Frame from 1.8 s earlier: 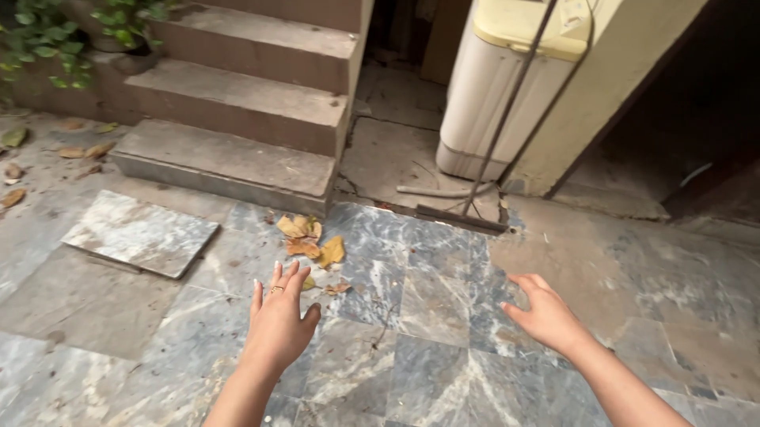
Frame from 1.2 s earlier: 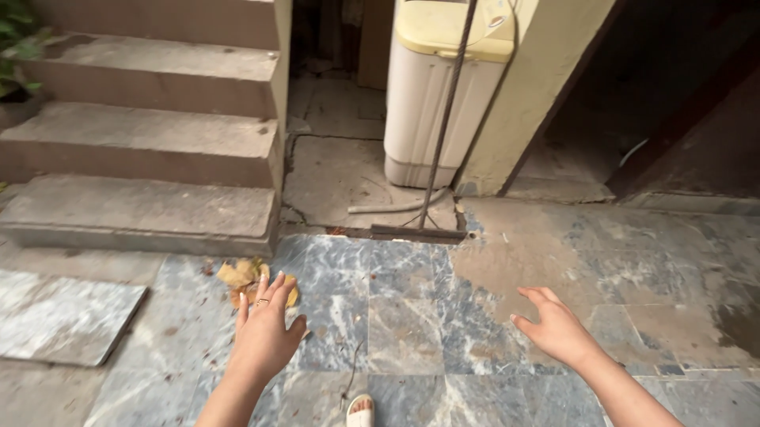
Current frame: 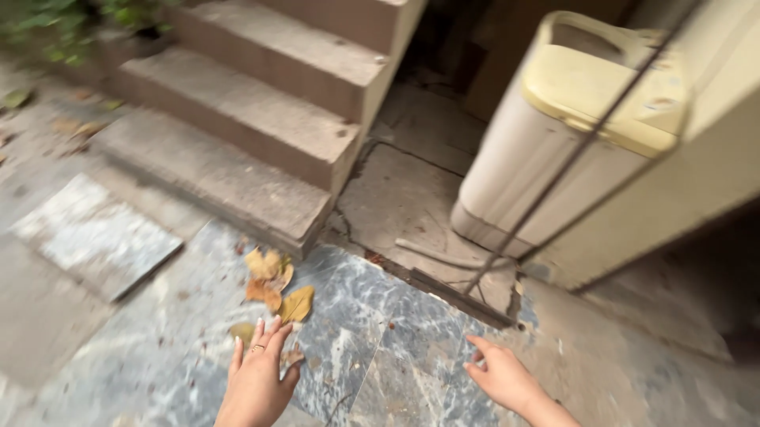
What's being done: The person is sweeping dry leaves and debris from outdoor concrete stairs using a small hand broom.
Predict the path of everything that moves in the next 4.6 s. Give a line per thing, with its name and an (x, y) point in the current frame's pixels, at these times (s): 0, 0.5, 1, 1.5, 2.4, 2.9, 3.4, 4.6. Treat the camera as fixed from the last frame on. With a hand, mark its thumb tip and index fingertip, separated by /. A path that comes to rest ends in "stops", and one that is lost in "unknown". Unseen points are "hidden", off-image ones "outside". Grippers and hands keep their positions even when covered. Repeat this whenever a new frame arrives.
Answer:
pale crooked twig: (337, 407) (337, 407) (337, 407) (337, 407) (321, 415) (307, 345) (332, 299) (393, 260)
left hand: (296, 369)/(290, 324) (304, 415)/(286, 374) (293, 414)/(278, 386) (274, 412)/(265, 388) (268, 417)/(256, 396) (293, 365)/(265, 357) (343, 321)/(319, 312) (429, 271)/(424, 268)
right hand: (467, 365)/(467, 338) (419, 358)/(413, 348) (364, 359)/(358, 359) (339, 380)/(332, 379) (324, 395)/(326, 391) (330, 349)/(334, 344) (368, 315)/(374, 312) (441, 282)/(449, 280)

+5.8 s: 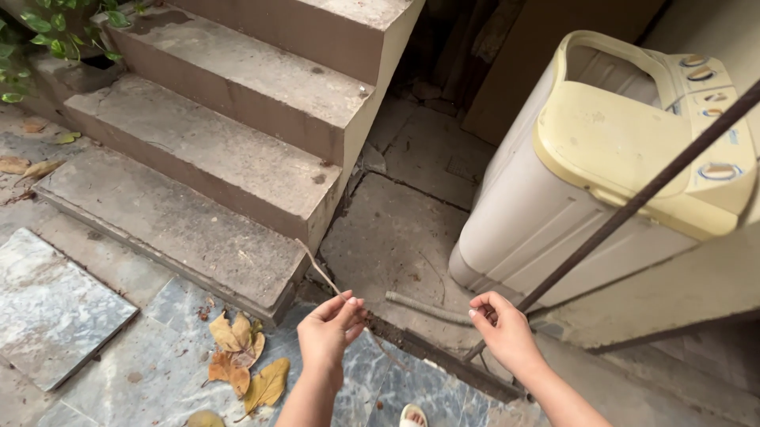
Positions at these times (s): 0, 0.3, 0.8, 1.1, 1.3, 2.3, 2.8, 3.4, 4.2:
pale crooked twig: (342, 298) (370, 262) (393, 229) (384, 216) (381, 213) (404, 234) (401, 244) stops
thin curved brown twig: (437, 275) (437, 275) (437, 275) (437, 275) (437, 275) (437, 275) (437, 275) (447, 263) (443, 248)
left hand: (353, 301)/(352, 294) (381, 264)/(378, 259) (401, 230)/(398, 227) (389, 215)/(387, 215) (386, 212)/(385, 212) (408, 231)/(406, 232) (402, 241)/(401, 243) stops
right hand: (472, 314)/(474, 308) (498, 272)/(499, 268) (503, 243)/(503, 240) (486, 229)/(486, 229) (480, 226)/(482, 229) (468, 259)/(471, 262) (465, 272)/(470, 273) (460, 274)/(465, 272) (456, 265)/(457, 265)

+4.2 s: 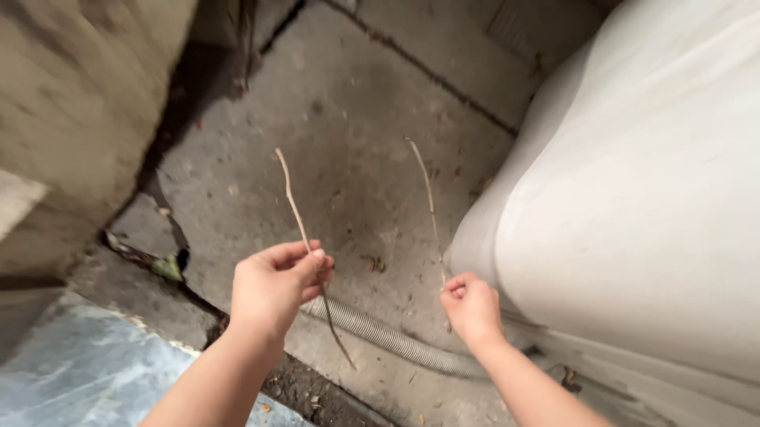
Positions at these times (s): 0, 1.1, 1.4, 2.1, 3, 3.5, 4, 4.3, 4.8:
thin curved brown twig: (433, 225) (361, 145) hidden hidden hidden hidden hidden hidden hidden
right hand: (446, 291)/(450, 288) outside unknown

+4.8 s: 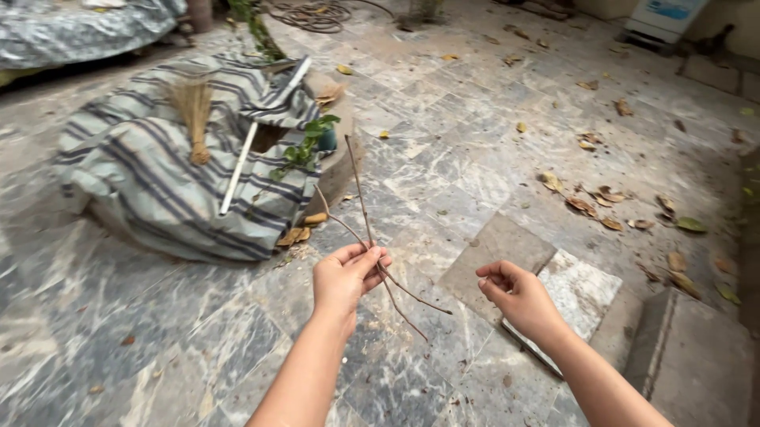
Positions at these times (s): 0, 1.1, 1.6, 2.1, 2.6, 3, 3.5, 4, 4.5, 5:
pale crooked twig: (373, 259) (397, 167) (437, 148) (458, 111) (482, 90) (497, 72) (514, 50) (546, 40) (542, 18) (534, 6)
thin curved brown twig: (370, 241) (399, 156) (440, 142) (461, 107) (487, 87) (501, 69) (517, 48) (549, 38) (545, 18) (539, 2)
left hand: (375, 251)/(377, 247) (400, 161)/(404, 163) (441, 145)/(441, 147) (462, 109)/(462, 112) (487, 89)/(487, 92) (501, 70)/(500, 74) (518, 49)/(518, 52) (551, 38)/(548, 41) (548, 18)/(545, 19) (540, 4)/(538, 6)
right hand: (481, 283)/(479, 277) (482, 197)/(483, 197) (504, 180)/(506, 180) (517, 144)/(518, 146) (541, 119)/(541, 121) (550, 98)/(550, 101) (559, 71)/(559, 73) (568, 51)/(565, 61) (548, 35)/(549, 39) (543, 21)/(541, 23)

